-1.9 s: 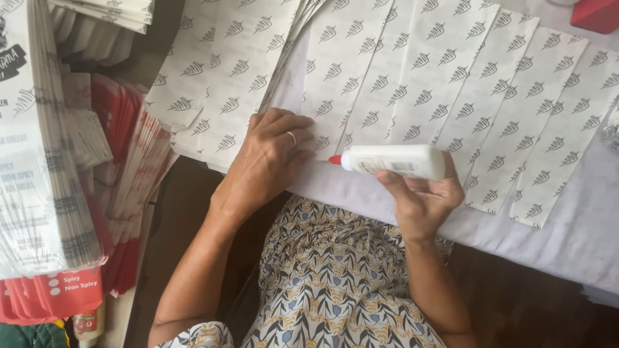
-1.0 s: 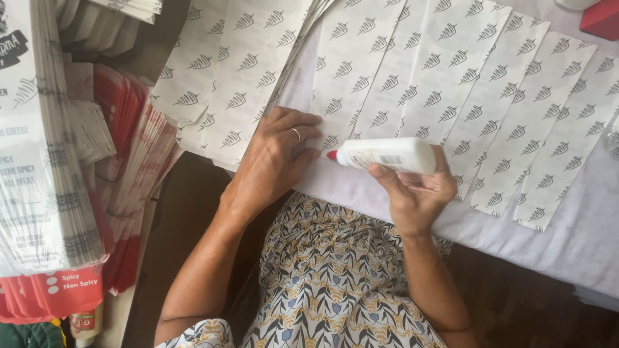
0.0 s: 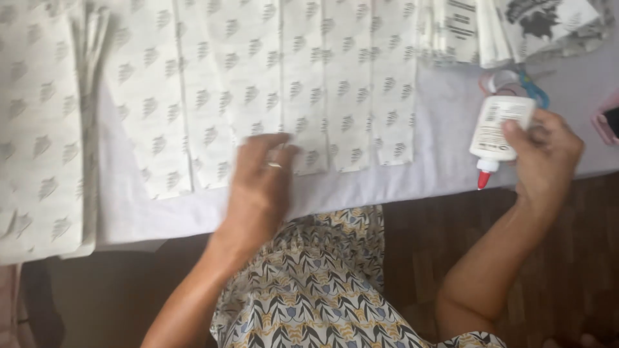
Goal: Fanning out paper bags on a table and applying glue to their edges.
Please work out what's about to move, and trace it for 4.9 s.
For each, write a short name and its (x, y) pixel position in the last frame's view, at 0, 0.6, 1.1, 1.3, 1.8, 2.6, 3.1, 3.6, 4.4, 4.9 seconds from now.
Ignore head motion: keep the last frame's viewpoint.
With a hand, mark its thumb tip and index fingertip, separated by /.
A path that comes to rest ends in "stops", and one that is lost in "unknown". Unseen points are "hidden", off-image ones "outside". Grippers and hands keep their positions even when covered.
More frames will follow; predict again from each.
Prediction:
left hand: (295, 159)/(290, 143) (388, 159)/(398, 150) (392, 159)/(388, 160) (390, 153)/(383, 156) (382, 152)/(387, 144) (384, 151)/(391, 139) (338, 163)/(354, 153) (343, 166)/(347, 164) (343, 157)/(341, 153) (353, 152)/(350, 133)
right hand: (506, 124)/(523, 111) (416, 160)/(415, 154) (421, 153)/(418, 153) (418, 148)/(419, 151) (405, 142)/(425, 139) (404, 146)/(423, 139) (375, 163)/(377, 152) (372, 160)/(372, 157) (368, 149)/(377, 152) (370, 149)/(375, 141)

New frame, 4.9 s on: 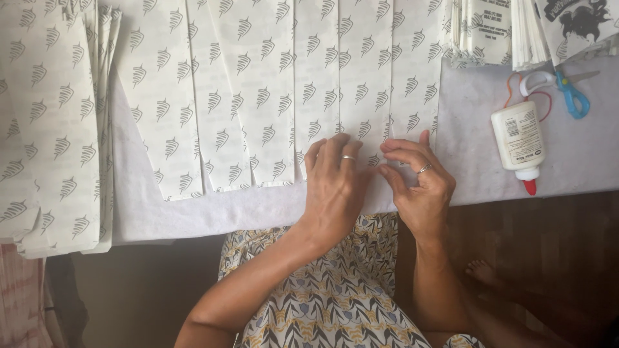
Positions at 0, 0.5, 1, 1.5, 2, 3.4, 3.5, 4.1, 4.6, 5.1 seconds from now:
left hand: (359, 165)/(357, 146) (338, 185)/(363, 168) (298, 182)/(305, 182) (302, 176)/(298, 177) (302, 174)/(299, 168) (255, 190)/(256, 183) (252, 188)/(256, 184) (253, 177)/(258, 180) (258, 177)/(258, 179) (247, 178)/(243, 165)
right hand: (377, 163)/(383, 156) (379, 164)/(380, 155) (332, 179)/(330, 174) (332, 170)/(335, 173) (318, 166)/(327, 152) (286, 183)/(283, 175) (287, 182)/(284, 177) (287, 175)/(290, 179) (285, 174)/(291, 176) (280, 171)/(280, 167)

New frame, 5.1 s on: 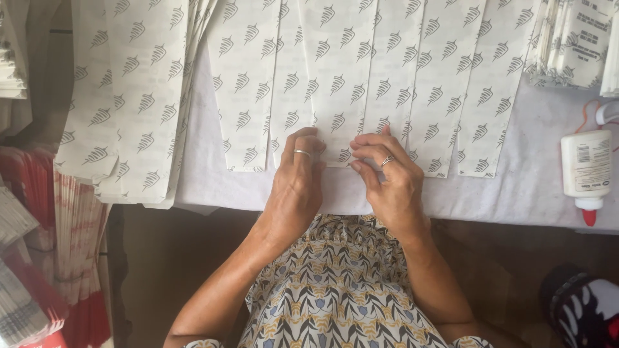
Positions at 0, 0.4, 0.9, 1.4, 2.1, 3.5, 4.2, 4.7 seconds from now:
left hand: (317, 161)/(317, 147) (325, 160)/(320, 148) (279, 172)/(278, 161) (276, 166)/(276, 164) (268, 163)/(267, 158) (228, 169)/(228, 166) (225, 164)/(215, 159) (235, 162)/(220, 155)
right hand: (350, 159)/(352, 155) (350, 161)/(351, 156) (310, 173)/(308, 166) (308, 168)/(309, 170) (300, 161)/(305, 158) (260, 168)/(260, 169) (251, 163)/(257, 162) (260, 164)/(260, 163)

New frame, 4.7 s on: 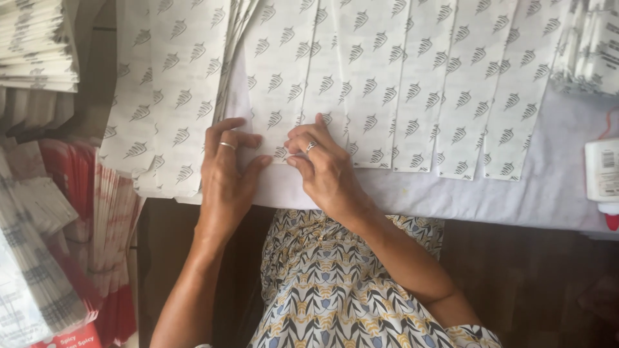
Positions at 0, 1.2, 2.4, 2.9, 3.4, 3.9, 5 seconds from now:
batch of leaf-print paper bags with folded ends: (392, 79) (404, 78) (433, 94) (433, 94) (446, 105) (442, 90) (449, 136)
left hand: (266, 155)/(252, 147) (387, 147)/(361, 98) (366, 210)/(366, 202) (370, 179)/(372, 130) (431, 135)/(402, 94) (403, 90)/(415, 88) (418, 141)/(398, 75)
right hand: (288, 157)/(290, 156) (387, 168)/(432, 115) (450, 220)/(455, 214) (481, 162)/(511, 139) (435, 118)/(499, 75) (457, 156)/(569, 47) (497, 161)/(520, 157)

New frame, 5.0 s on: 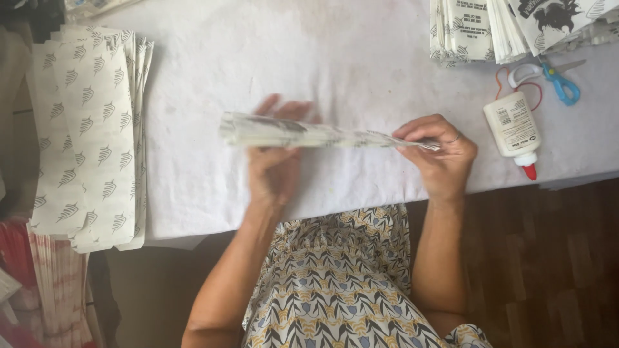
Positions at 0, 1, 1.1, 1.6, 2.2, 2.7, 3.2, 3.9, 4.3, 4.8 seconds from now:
batch of leaf-print paper bags with folded ends: (327, 136) (346, 137) (342, 136) (343, 138) (342, 136) stops
left hand: (298, 148)/(271, 93) (304, 152)/(276, 116) (304, 151)/(277, 117) (300, 147)/(273, 114) (301, 148)/(274, 116) stops
right hand: (391, 147)/(408, 138) (440, 130)/(445, 124) (432, 134)/(440, 125) (436, 134)/(440, 132) (442, 129)/(444, 126) (436, 130)/(452, 127) (441, 130)/(450, 125) (440, 133)/(444, 130) (432, 138)/(439, 137) (423, 138)/(428, 115)

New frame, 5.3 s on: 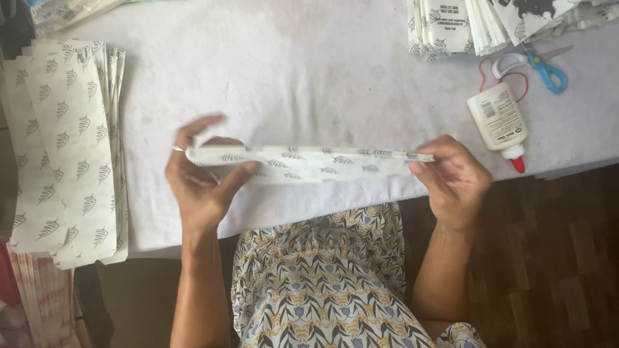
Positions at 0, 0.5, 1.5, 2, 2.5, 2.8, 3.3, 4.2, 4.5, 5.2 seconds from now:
batch of leaf-print paper bags with folded ends: (311, 161) (288, 228) hidden hidden hidden hidden hidden hidden hidden hidden
pile of leaf-print paper bags: (63, 153) (63, 153) (63, 153) (70, 160) (131, 144) stops
single leaf-print paper bag: hidden hidden hidden hidden (279, 107) (304, 108) (343, 104) (345, 110) (346, 107) (329, 96)
left hand: (261, 162)/(218, 117) (425, 297)/(404, 291) (286, 174)/(314, 166) (78, 186)/(71, 153) (262, 136)/(240, 101) (277, 137)/(258, 103) (356, 198)/(354, 189) (347, 187)/(346, 185) (338, 187)/(346, 185) (263, 179)/(274, 153)
right hand: (414, 160)/(424, 149) (409, 287)/(442, 280) unknown

